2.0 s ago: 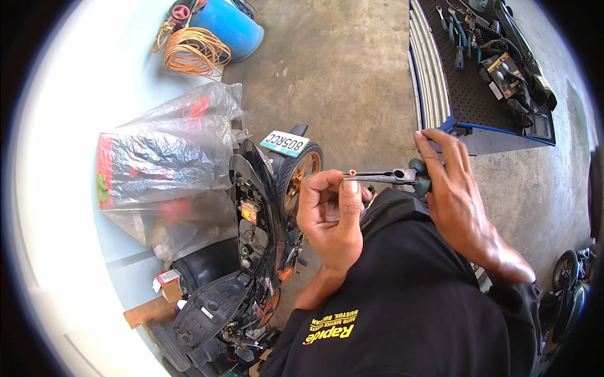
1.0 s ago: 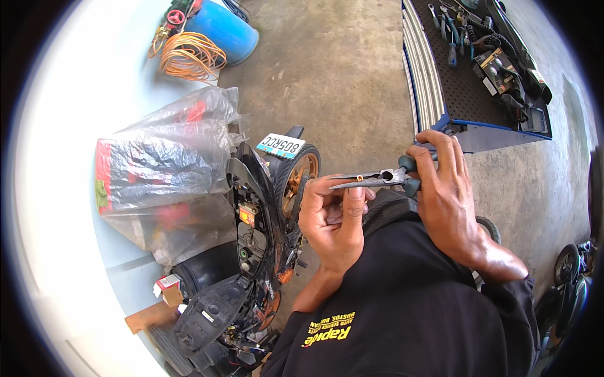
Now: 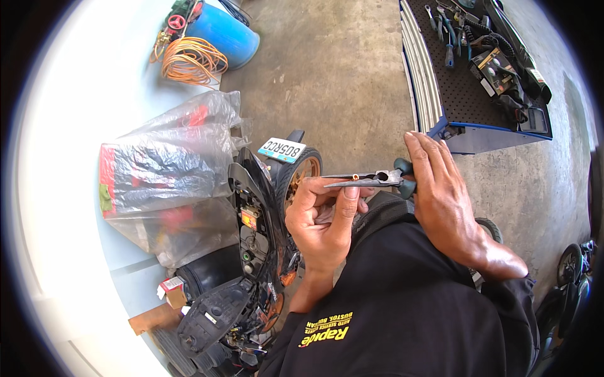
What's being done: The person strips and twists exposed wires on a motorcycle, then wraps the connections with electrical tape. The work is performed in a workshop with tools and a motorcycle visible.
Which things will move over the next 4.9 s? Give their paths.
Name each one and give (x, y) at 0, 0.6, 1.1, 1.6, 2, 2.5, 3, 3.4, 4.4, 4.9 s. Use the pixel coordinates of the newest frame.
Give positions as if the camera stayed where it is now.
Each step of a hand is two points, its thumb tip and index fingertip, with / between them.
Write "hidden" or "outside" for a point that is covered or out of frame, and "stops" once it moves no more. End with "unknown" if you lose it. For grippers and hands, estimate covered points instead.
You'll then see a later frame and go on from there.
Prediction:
needle-nose pliers with teal handles: (389, 177) (389, 176) (394, 170) (393, 171) (391, 175) (394, 182) (400, 193) (392, 177) (394, 168) (392, 173)
yellow wire with black connector and copper ring terminal: (356, 177) (357, 175) (364, 171) (370, 172) (366, 179) (373, 189) (383, 206) (374, 184) (369, 175) (370, 179)
left hand: (352, 186)/(347, 182) (353, 183)/(347, 181) (359, 181)/(353, 177) (364, 180)/(357, 177) (362, 186)/(352, 180) (365, 198)/(356, 189) (374, 211)/(362, 199) (366, 195)/(355, 185) (364, 184)/(358, 178) (362, 185)/(355, 180)
right hand: (426, 180)/(410, 133) (419, 176)/(411, 143) (426, 169)/(416, 131) (424, 168)/(422, 144) (418, 164)/(417, 145) (391, 170)/(413, 161) (388, 176)/(412, 170) (403, 161)/(405, 140) (418, 161)/(418, 145) (417, 168)/(414, 149)

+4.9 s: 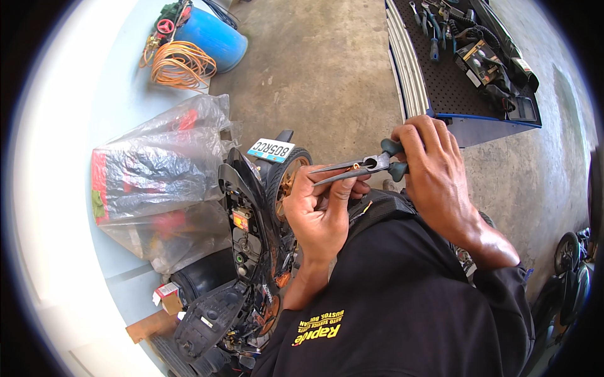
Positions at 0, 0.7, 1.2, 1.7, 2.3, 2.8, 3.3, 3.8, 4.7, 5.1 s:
needle-nose pliers with teal handles: (378, 162) (375, 167) (381, 165) (379, 167) (382, 164) (386, 162) (383, 159) (392, 160) (357, 286) (348, 332)
yellow wire with black connector and copper ring terminal: (356, 167) (358, 173) (354, 175) (348, 175) (350, 174) (353, 172) (352, 167) (368, 165) (366, 307) (360, 296)
left hand: (349, 173)/(342, 169) (349, 177)/(342, 170) (346, 179)/(338, 171) (342, 178)/(330, 173) (343, 175)/(328, 168) (347, 174)/(335, 168) (347, 172)/(337, 167) (362, 177)/(355, 170) (368, 335)/(408, 228) (349, 357)/(396, 274)
right hand: (404, 156)/(400, 137) (406, 159)/(397, 126) (418, 158)/(400, 122) (409, 155)/(401, 127) (421, 159)/(402, 119) (424, 159)/(405, 111) (406, 158)/(404, 141) (386, 157)/(402, 153) (340, 299)/(332, 268) (325, 323)/(331, 296)

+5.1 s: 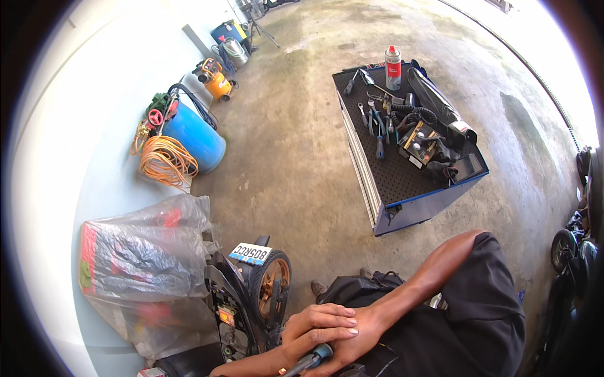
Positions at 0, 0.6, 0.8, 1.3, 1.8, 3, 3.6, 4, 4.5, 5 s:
needle-nose pliers with teal handles: (308, 361) (313, 367) (296, 315) (323, 238) (334, 234) (388, 169) (383, 180) stops
yellow wire with black connector and copper ring terminal: (330, 356) (318, 343) (314, 338) (303, 239) (295, 245) (303, 275) (305, 253) (318, 260) (318, 252) (324, 251)
left hand: outside/(345, 331) outside/(318, 321) (319, 315)/(323, 264) (303, 250)/(298, 241) (296, 255)/(295, 246) (290, 256)/(295, 251) (304, 254)/(296, 240) (311, 260)/(295, 239) (308, 259)/(307, 255) (314, 263)/(321, 261)
right hand: outside/(311, 363) outside/(286, 367) (286, 338)/(286, 316) (330, 243)/(325, 229) (354, 246)/(336, 220) (384, 178)/(398, 159) (318, 266)/(313, 256) (318, 264)/(319, 258) (321, 254)/(319, 247) (326, 250)/(325, 246)

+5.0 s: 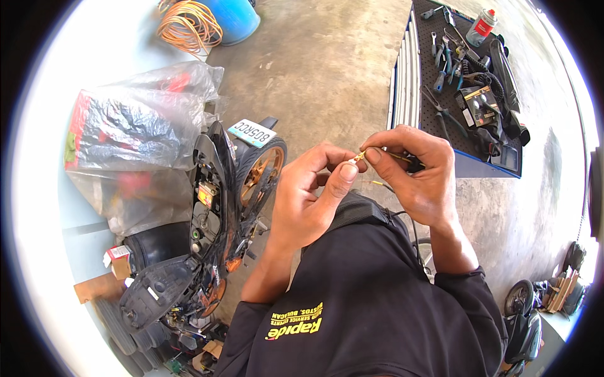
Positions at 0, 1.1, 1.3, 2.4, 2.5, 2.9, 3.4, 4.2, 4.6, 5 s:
needle-nose pliers with teal handles: (441, 111) (441, 111) (441, 112) (371, 157) (371, 157) (373, 160) (377, 165) (372, 172) stops
yellow wire with black connector and copper ring terminal: (366, 154) (377, 171) (365, 150) (333, 125) (333, 126) (339, 131) (345, 136) (325, 131) (328, 131) (331, 131)
left hand: (350, 163)/(356, 165) (353, 174)/(361, 181) (344, 156)/(352, 167) (304, 140)/(321, 151) (303, 144)/(320, 153) (307, 152)/(323, 160) (313, 160)/(326, 163) (304, 155)/(313, 156) unknown
right hand: (368, 153)/(368, 148) (398, 129)/(391, 120) (436, 125)/(450, 122) (371, 179)/(382, 168) (370, 179)/(382, 168) (370, 180)/(384, 168) (368, 180)/(390, 169) (370, 197)/(385, 182) (368, 194)/(389, 183) (362, 179)/(381, 174)

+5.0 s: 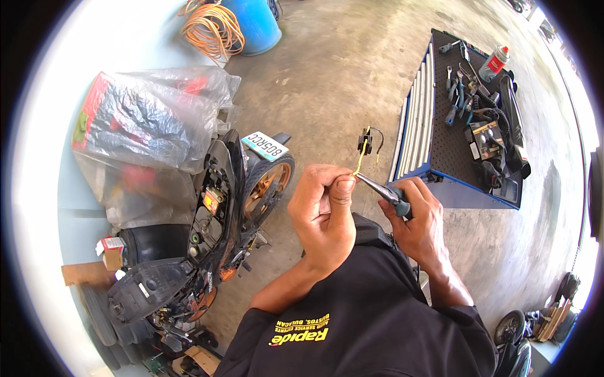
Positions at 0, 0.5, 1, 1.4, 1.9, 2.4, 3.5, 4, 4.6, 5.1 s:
yellow wire with black connector and copper ring terminal: (362, 154) (363, 144) (366, 143) (369, 145) (370, 150) (371, 149) (392, 161) stops
left hand: (346, 176)/(348, 175) (349, 164)/(353, 167) (352, 155)/(354, 163) (357, 162)/(354, 167) (360, 171)/(358, 176) (361, 162)/(358, 171) (383, 176)/(379, 184) stops
right hand: (378, 201)/(395, 197) (388, 197)/(398, 189) (391, 210)/(397, 197) (382, 218)/(392, 220) (375, 218)/(387, 221) (381, 220)/(383, 204) (386, 213)/(390, 212) (392, 212)/(394, 209) (392, 215)/(392, 207) (388, 218)/(389, 206)

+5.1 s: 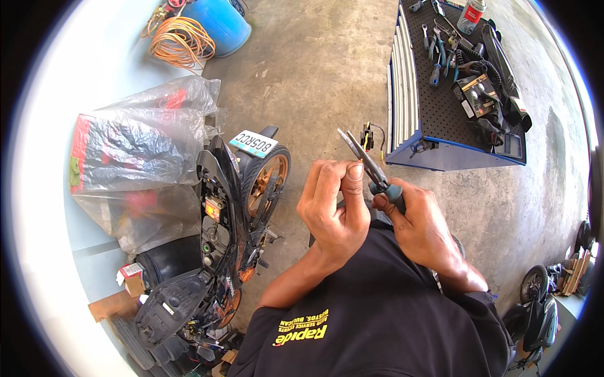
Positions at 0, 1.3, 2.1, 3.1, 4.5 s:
yellow wire with black connector and copper ring terminal: (367, 140) (382, 143) (392, 153) (387, 144) (376, 153)
left hand: (354, 161)/(353, 171) (369, 174)/(366, 178) (373, 182)/(373, 177) (366, 166)/(365, 168) (365, 175)/(360, 169)
right hand: (377, 203)/(378, 188) (354, 201)/(374, 201) (364, 194)/(375, 194) (377, 197)/(381, 191) (369, 206)/(377, 209)

